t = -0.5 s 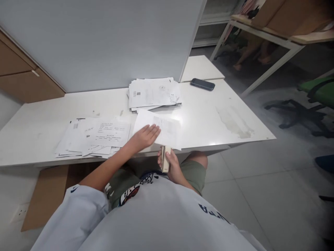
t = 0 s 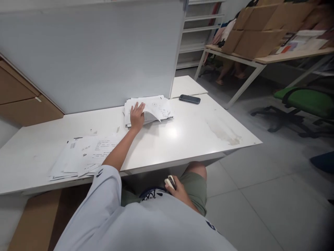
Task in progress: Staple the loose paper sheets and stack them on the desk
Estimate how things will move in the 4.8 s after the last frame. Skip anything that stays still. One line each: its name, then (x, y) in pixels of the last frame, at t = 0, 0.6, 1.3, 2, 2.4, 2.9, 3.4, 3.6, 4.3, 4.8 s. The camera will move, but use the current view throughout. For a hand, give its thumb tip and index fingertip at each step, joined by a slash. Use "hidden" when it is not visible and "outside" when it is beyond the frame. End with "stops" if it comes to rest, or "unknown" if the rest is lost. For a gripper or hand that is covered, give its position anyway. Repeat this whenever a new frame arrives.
cream stapler: (170, 183) (172, 179) (156, 186) (157, 188) (148, 181) (152, 168) (164, 177) (169, 188) (178, 167) (178, 160)
paper sheets with lines of text: (105, 149) (105, 149) (110, 159) (119, 166) (109, 167) (111, 167) (122, 170) (130, 168) (147, 156) (143, 155)
printed form with tables: hidden hidden hidden (79, 168) (79, 168) (79, 168) (96, 160) (102, 162) (110, 158) (110, 158)
left hand: (141, 111)/(146, 104) (143, 121)/(149, 114) (118, 175)/(115, 163) (126, 183)/(140, 173) (123, 182)/(132, 169) (108, 174)/(104, 164) (116, 174)/(107, 166) (123, 176)/(119, 165) (140, 161)/(132, 148) (139, 157)/(136, 150)
right hand: (167, 184)/(168, 179) (169, 179)/(170, 175) (153, 189)/(154, 181) (152, 185)/(145, 172) (143, 180)/(133, 167) (146, 168)/(140, 163) (159, 177)/(152, 166) (164, 185)/(158, 174) (173, 165)/(174, 160) (172, 160)/(170, 149)

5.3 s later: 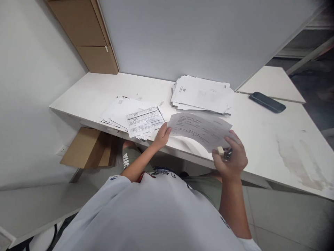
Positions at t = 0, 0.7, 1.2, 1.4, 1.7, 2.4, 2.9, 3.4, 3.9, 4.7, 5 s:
cream stapler: (224, 153) (214, 153) (214, 154) (215, 155) (209, 159) (209, 160) (210, 160) (194, 181) (189, 165) (188, 164) (191, 168)
paper sheets with lines of text: (199, 130) (198, 132) (196, 140) (200, 139) (200, 140) (201, 138) (201, 137) (192, 133) (193, 141) (191, 128) (202, 87)
left hand: (171, 128)/(175, 123) (175, 128)/(174, 124) (175, 133)/(174, 132) (173, 135)/(173, 132) (175, 135)/(178, 133) (176, 135)/(179, 129) (175, 134)/(178, 133) (180, 135)/(178, 130) (180, 145)/(179, 141) (178, 134)/(176, 133) (183, 94)/(183, 91)
right hand: (214, 151)/(223, 138) (206, 154)/(217, 137) (208, 152)/(212, 140) (211, 152)/(215, 144) (205, 155)/(209, 147) (206, 156)/(210, 147) (206, 156)/(210, 147) (193, 173)/(188, 166) (188, 153)/(181, 156) (188, 153)/(182, 153) (192, 156)/(187, 156)

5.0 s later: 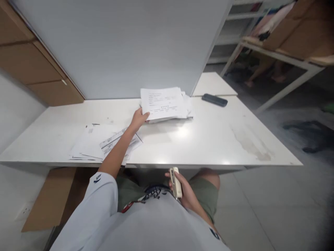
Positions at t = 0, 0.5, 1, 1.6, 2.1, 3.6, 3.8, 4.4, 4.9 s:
cream stapler: (176, 183) (185, 184) (172, 186) (175, 180) (159, 175) (163, 180) (168, 181) (173, 184) (173, 186)
printed form with tables: (123, 142) (123, 142) (151, 160) (152, 153) (148, 150) (163, 153) (167, 154) (172, 155) hidden
blank white sheet: hidden (104, 138) (104, 138) (118, 144) (76, 146) (146, 156) (147, 158) (153, 159) (162, 155)
left hand: (149, 112)/(150, 109) (131, 114)/(126, 113) (155, 157)/(154, 144) (110, 142)/(102, 141) (65, 166)/(68, 164) (131, 162)/(122, 153) (130, 165)/(122, 158) (139, 165)/(140, 168) (152, 165)/(153, 164)
right hand: (173, 170)/(170, 170) (183, 174)/(179, 175) (167, 178)/(164, 181) (169, 182)/(166, 164) (153, 179)/(150, 160) (157, 185)/(157, 168) (162, 186)/(163, 168) (167, 188)/(169, 171) (170, 178)/(166, 178)

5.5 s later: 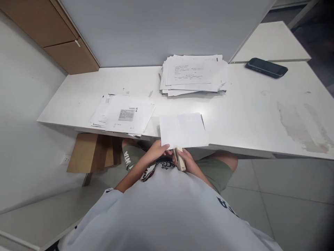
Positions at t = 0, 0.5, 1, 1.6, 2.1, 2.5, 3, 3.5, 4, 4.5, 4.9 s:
cream stapler: (180, 159) (179, 161) (180, 159) (184, 158) (204, 162) (195, 167) (168, 157) (187, 162) (198, 157) (210, 157) (222, 158)
blank white sheet: (183, 130) (184, 133) (190, 133) (168, 97) (182, 41) (188, 76) (190, 71) stops
sheet with dark gray box: (127, 115) (127, 115) (127, 115) (127, 115) (127, 115) (127, 115) (133, 120) (166, 127) (184, 129) (202, 129) (202, 117)
sheet with small print along one edge: hidden hidden hidden hidden hidden hidden hidden (133, 114) (148, 123) (183, 130) (191, 127)
left hand: (171, 146)/(172, 149) (172, 148)/(173, 151) (173, 148)/(174, 151) (156, 118)/(151, 120) (184, 51)/(180, 59) (175, 82)/(166, 70) (147, 142)/(152, 134) (159, 139)/(155, 124) (136, 129)/(137, 127) (198, 148)/(198, 143) (175, 134)/(171, 121)
right hand: (177, 151)/(173, 153) (177, 151)/(176, 155) (179, 150)/(177, 155) (184, 150)/(181, 148) (204, 155)/(201, 153) (194, 162)/(192, 161) (160, 156)/(162, 152) (184, 154)/(181, 142) (190, 151)/(189, 144) (208, 150)/(199, 140) (224, 151)/(215, 136)

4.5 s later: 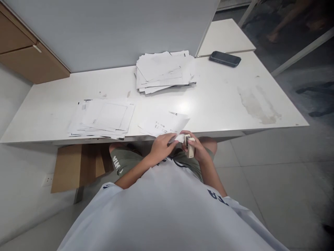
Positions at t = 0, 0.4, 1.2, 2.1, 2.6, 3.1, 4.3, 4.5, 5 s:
cream stapler: (189, 146) (200, 145) (200, 139) (194, 147) (175, 148) (176, 155) (174, 154) (178, 153) (200, 163)
sheet with dark gray box: (176, 121) (175, 110) hidden hidden hidden hidden hidden hidden hidden
sheet with small print along one edge: (163, 125) (170, 121) (170, 121) (166, 122) (167, 120) (170, 127) (162, 122) (148, 78) (163, 61)
left hand: (178, 140)/(178, 135) (157, 131)/(151, 119) (154, 131)/(156, 124) (164, 133)/(171, 130) (169, 135)/(172, 131) (166, 142)/(173, 140) (160, 131)/(169, 130) (136, 88)/(141, 77) (164, 71)/(166, 69)
right hand: (187, 139)/(179, 132) (200, 138)/(193, 126) (190, 133)/(193, 120) (188, 141)/(185, 132) (175, 137)/(169, 140) (178, 140)/(173, 146) (176, 139)/(171, 141) (179, 142)/(173, 143) (209, 151)/(201, 151)

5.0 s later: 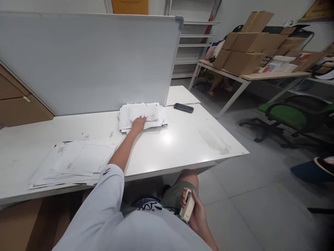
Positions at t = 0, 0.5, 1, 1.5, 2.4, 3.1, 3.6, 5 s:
cream stapler: (187, 206) (187, 204) (178, 195) (142, 202) (182, 183) (181, 181) (172, 187) (163, 176)
sheet with thin rectangular border: (86, 158) (86, 158) (86, 158) (96, 176) (144, 173) hidden hidden hidden
sheet with sparse faint writing: hidden hidden hidden hidden (95, 168) (151, 160) (145, 161) (138, 161)
left hand: (145, 119)/(146, 117) (150, 121)/(149, 117) (128, 167)/(128, 159) (129, 183)/(132, 173) (100, 190)/(107, 176) (156, 174)/(162, 164) (157, 177)/(161, 171) (138, 178)/(144, 177)
right hand: (192, 191)/(186, 191) (191, 188)/(186, 188) (176, 181)/(173, 180) (133, 191)/(133, 180) (175, 171)/(176, 169) (176, 168)/(180, 168) (168, 176)/(166, 164) (157, 177)/(158, 169)

